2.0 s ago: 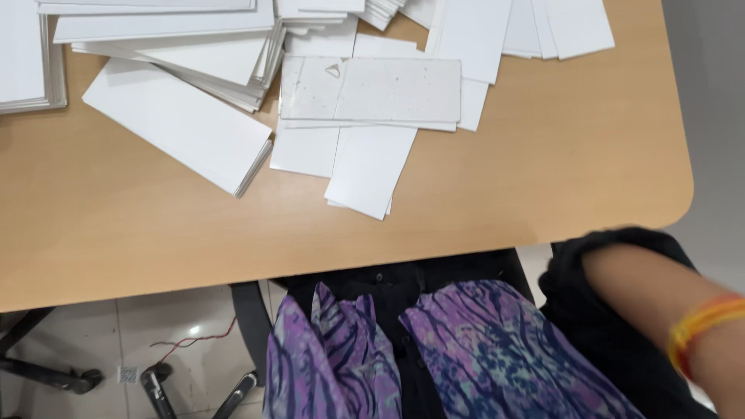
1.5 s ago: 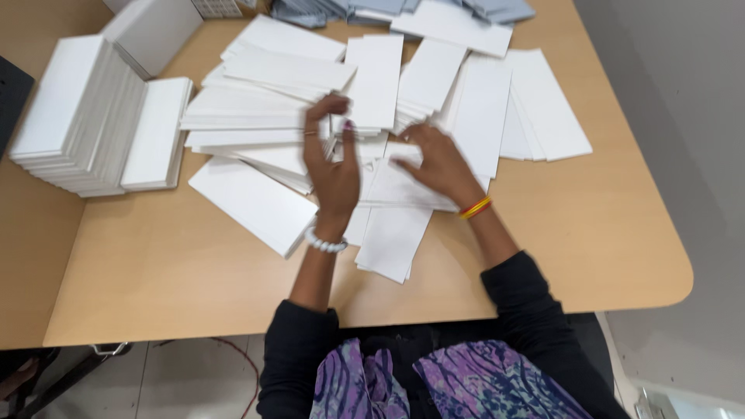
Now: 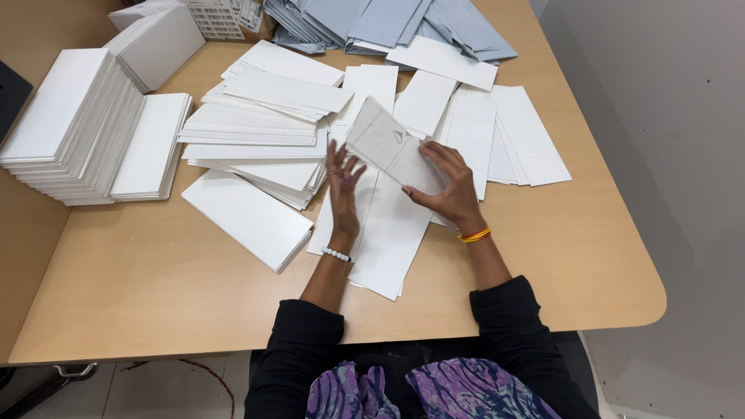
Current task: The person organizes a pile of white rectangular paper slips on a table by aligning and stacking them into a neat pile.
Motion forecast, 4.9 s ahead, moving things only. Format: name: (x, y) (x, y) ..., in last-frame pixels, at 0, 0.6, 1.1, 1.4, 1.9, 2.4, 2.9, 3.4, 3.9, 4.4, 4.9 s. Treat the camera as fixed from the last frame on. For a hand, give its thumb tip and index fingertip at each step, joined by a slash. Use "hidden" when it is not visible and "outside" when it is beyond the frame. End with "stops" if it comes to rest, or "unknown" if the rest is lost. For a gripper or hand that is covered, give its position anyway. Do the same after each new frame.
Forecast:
thin bundle of white slips with a torn mark: (396, 151) (401, 158) (400, 159) (402, 159) (403, 159) (405, 160) (403, 160) (413, 158) (425, 161) (457, 146) (170, 60)
left hand: (346, 174)/(332, 140) (410, 211)/(393, 155) (412, 213)/(387, 155) (414, 212)/(389, 154) (416, 212)/(392, 156) (418, 216)/(394, 158) (417, 214)/(393, 157) (417, 219)/(398, 159) (426, 230)/(411, 163) (422, 219)/(410, 167) (211, 119)/(159, 96)
right hand: (405, 191)/(419, 150) (404, 196)/(407, 151) (406, 201)/(417, 156) (601, 362)/(612, 284) outside unknown

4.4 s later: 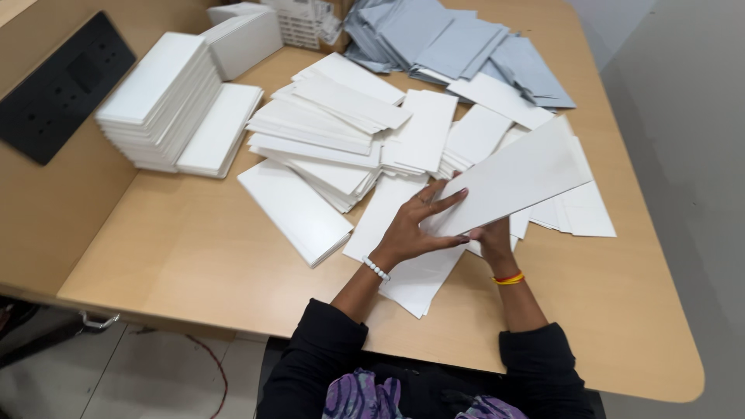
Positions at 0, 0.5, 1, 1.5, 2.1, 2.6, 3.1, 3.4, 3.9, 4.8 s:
thin bundle of white slips with a torn mark: (512, 178) (260, 48) (233, 97) (239, 95) (236, 103) (230, 110) stops
thin bundle of white slips: (426, 268) (426, 268) (426, 268) (426, 268) (426, 268) (426, 268) (426, 268) (426, 268) (426, 268) (418, 250)
left hand: (464, 242)/(462, 188) (285, 110)/(245, 81) (250, 126)/(219, 122) (246, 130)/(215, 120) (246, 138)/(251, 117) (252, 143)/(254, 115) (234, 158)/(264, 137) (265, 151)/(257, 125) (350, 131)/(350, 111) (436, 235)/(419, 197)
right hand: (471, 231)/(475, 176) (469, 195)/(461, 181) (458, 196)/(453, 186) (454, 198)/(449, 190) (452, 198)/(444, 196) (450, 199)/(443, 198) (448, 203)/(442, 200) (445, 205)/(440, 201) (443, 205)/(439, 203) (424, 225)/(450, 194)

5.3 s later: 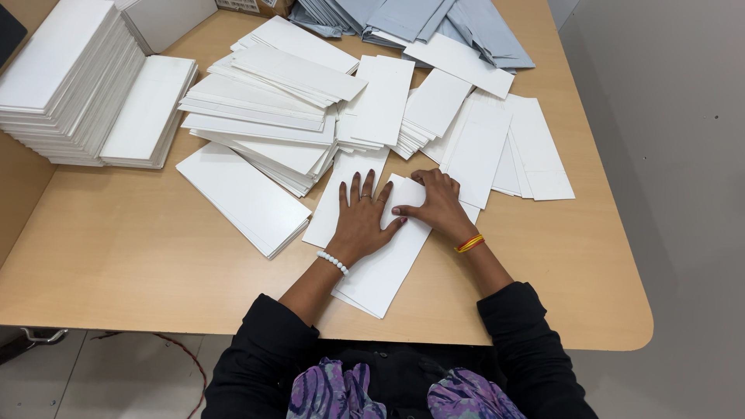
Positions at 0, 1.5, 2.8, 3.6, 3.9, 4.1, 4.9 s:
thin bundle of white slips: (385, 248) (424, 186) (398, 181) (414, 187) (419, 189) (415, 187) (442, 186)
long white paper slip: (478, 152) (478, 152) (492, 173) (440, 106) (434, 118) (412, 140) (456, 174)
left hand: (403, 220)/(387, 182) (397, 207)/(389, 172) (425, 230)/(375, 170) (436, 248)/(396, 173) (434, 248)/(401, 173) (430, 247)/(400, 171) (434, 258)/(406, 172)
right hand: (394, 213)/(415, 176) (430, 204)/(428, 186) (470, 198)/(517, 174) (429, 218)/(432, 158) (431, 235)/(430, 166) (432, 244)/(416, 175) (416, 249)/(413, 186)

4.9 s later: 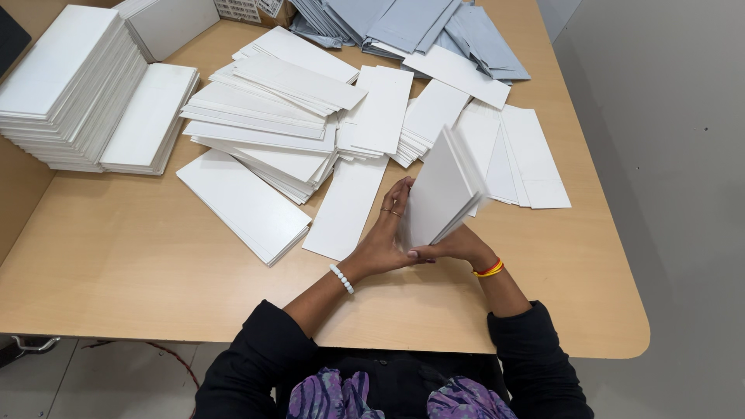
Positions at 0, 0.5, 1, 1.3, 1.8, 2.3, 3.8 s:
thin bundle of white slips: (440, 192) (436, 187) (435, 187) (436, 188) (435, 186) (433, 186) (154, 72)
left hand: (431, 263)/(405, 178) (430, 263)/(407, 178) (430, 263)/(408, 181) (429, 265)/(410, 183) (429, 263)/(410, 183) (428, 262)/(410, 181) (183, 119)/(139, 107)
right hand: (413, 254)/(411, 192) (406, 254)/(412, 181) (410, 255)/(413, 181) (411, 254)/(413, 184) (408, 250)/(412, 183) (406, 249)/(411, 183) (382, 237)/(384, 211)

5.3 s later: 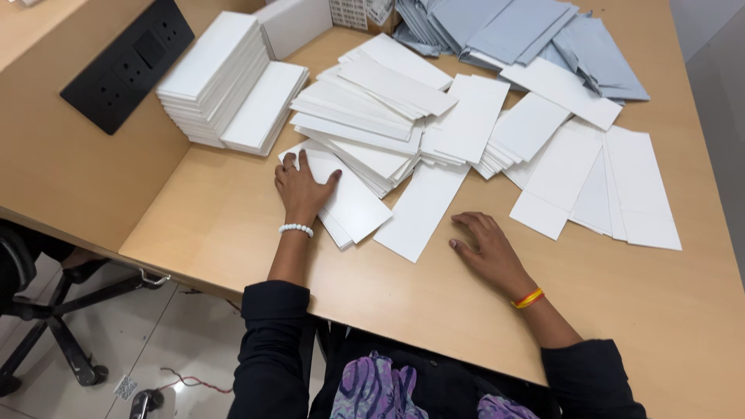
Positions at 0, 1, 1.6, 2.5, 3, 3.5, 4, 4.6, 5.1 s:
small stack of white slips: (335, 199) (439, 260) (439, 237) stops
thick messy pile of white slips: (357, 130) (357, 130) (356, 136) (387, 159) (403, 163) (400, 154) (397, 153) (392, 150) (391, 146)
flat white paper slip: (423, 211) (495, 207) (497, 197) hidden hidden hidden hidden hidden hidden
creased white paper slip: hidden (437, 218) (443, 203) (482, 223) (493, 226) (493, 226) (493, 226) (496, 223) (502, 237)
small fanned pile of white slips: (523, 133) (523, 133) (523, 133) (523, 133) (515, 128) (536, 132) (541, 124) stops
left hand: (338, 174)/(298, 153) (390, 199)/(375, 210) (324, 98)/(307, 88) (383, 202)/(340, 172) (386, 182)/(358, 170) (389, 194)/(367, 156) (378, 195)/(384, 167) (363, 190)/(378, 162) (424, 268)/(434, 225)
right hand: (452, 242)/(454, 221) (461, 245)/(465, 217) (456, 233)/(455, 215) (418, 216)/(414, 178) (450, 205)/(463, 169) (493, 175)/(515, 151) (487, 212)/(493, 192) (462, 262)/(468, 215) (459, 252)/(478, 220)

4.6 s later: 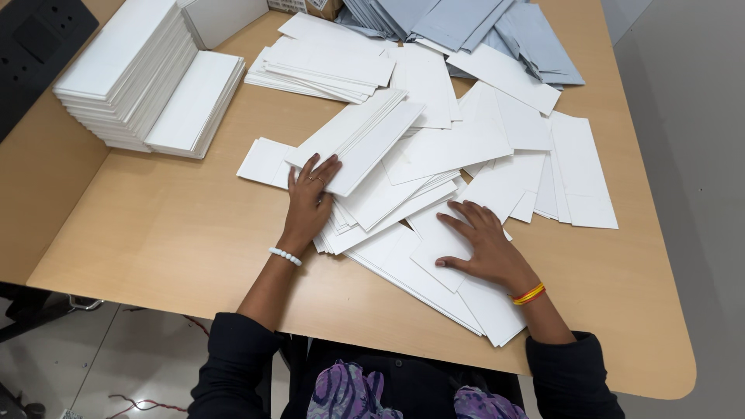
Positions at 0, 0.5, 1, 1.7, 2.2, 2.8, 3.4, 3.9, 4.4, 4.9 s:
creased white paper slip: (471, 230) (478, 245) (487, 258) (505, 246) (441, 223) (442, 214) (467, 206) (473, 213) (472, 213) (472, 221)
plain white paper slip: (448, 152) (448, 152) (448, 152) (448, 152) (448, 152) (448, 152) (448, 152) (456, 158) (465, 163) (465, 191)
left hand: (327, 195)/(341, 165) (397, 278)/(405, 231) (395, 286)/(406, 226) (408, 287)/(419, 231) (398, 241)/(403, 231) (389, 229)/(392, 218) (387, 193)/(379, 174) (406, 180)/(382, 142) (417, 174)/(392, 135) (392, 217)/(403, 200)
right hand: (434, 266)/(439, 216) (432, 257)/(449, 222) (443, 238)/(465, 238) (477, 232)/(486, 234) (463, 227)/(487, 207) (501, 204)/(506, 196) (528, 200)/(532, 197) (535, 203)/(537, 199) (535, 204)/(536, 200) (531, 204)/(534, 193)

